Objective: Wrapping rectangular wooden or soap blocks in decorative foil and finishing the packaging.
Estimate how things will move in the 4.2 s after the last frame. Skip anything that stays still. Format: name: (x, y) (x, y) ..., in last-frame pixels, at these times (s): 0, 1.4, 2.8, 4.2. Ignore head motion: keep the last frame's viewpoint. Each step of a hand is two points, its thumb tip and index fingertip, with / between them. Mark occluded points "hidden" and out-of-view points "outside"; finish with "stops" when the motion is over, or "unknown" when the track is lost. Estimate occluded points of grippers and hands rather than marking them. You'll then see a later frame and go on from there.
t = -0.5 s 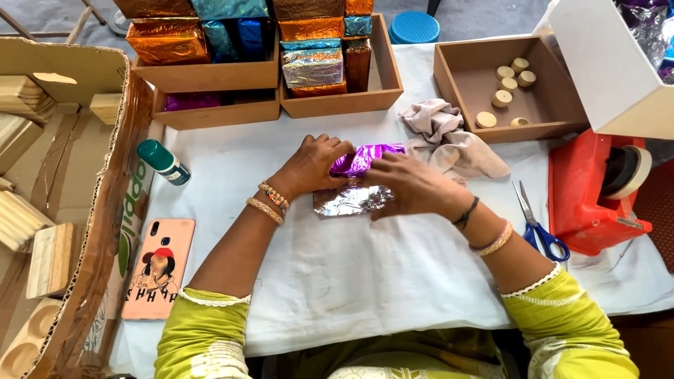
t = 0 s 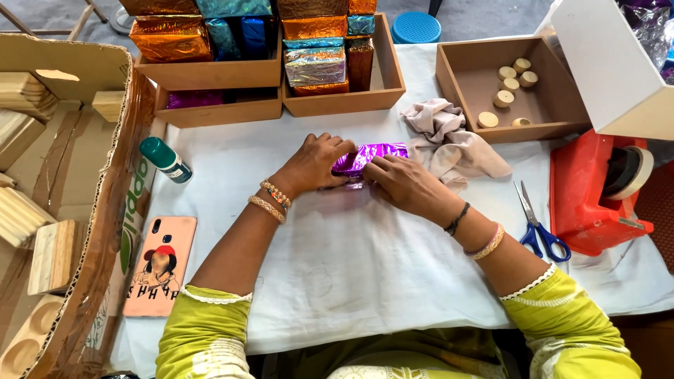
left hand: (349, 183)/(352, 152) (346, 186)/(338, 167) (341, 160)/(342, 153) (356, 183)/(362, 171)
right hand: (371, 191)/(369, 177) (372, 162)/(381, 155) (383, 151)/(392, 148) (392, 155)/(384, 150)

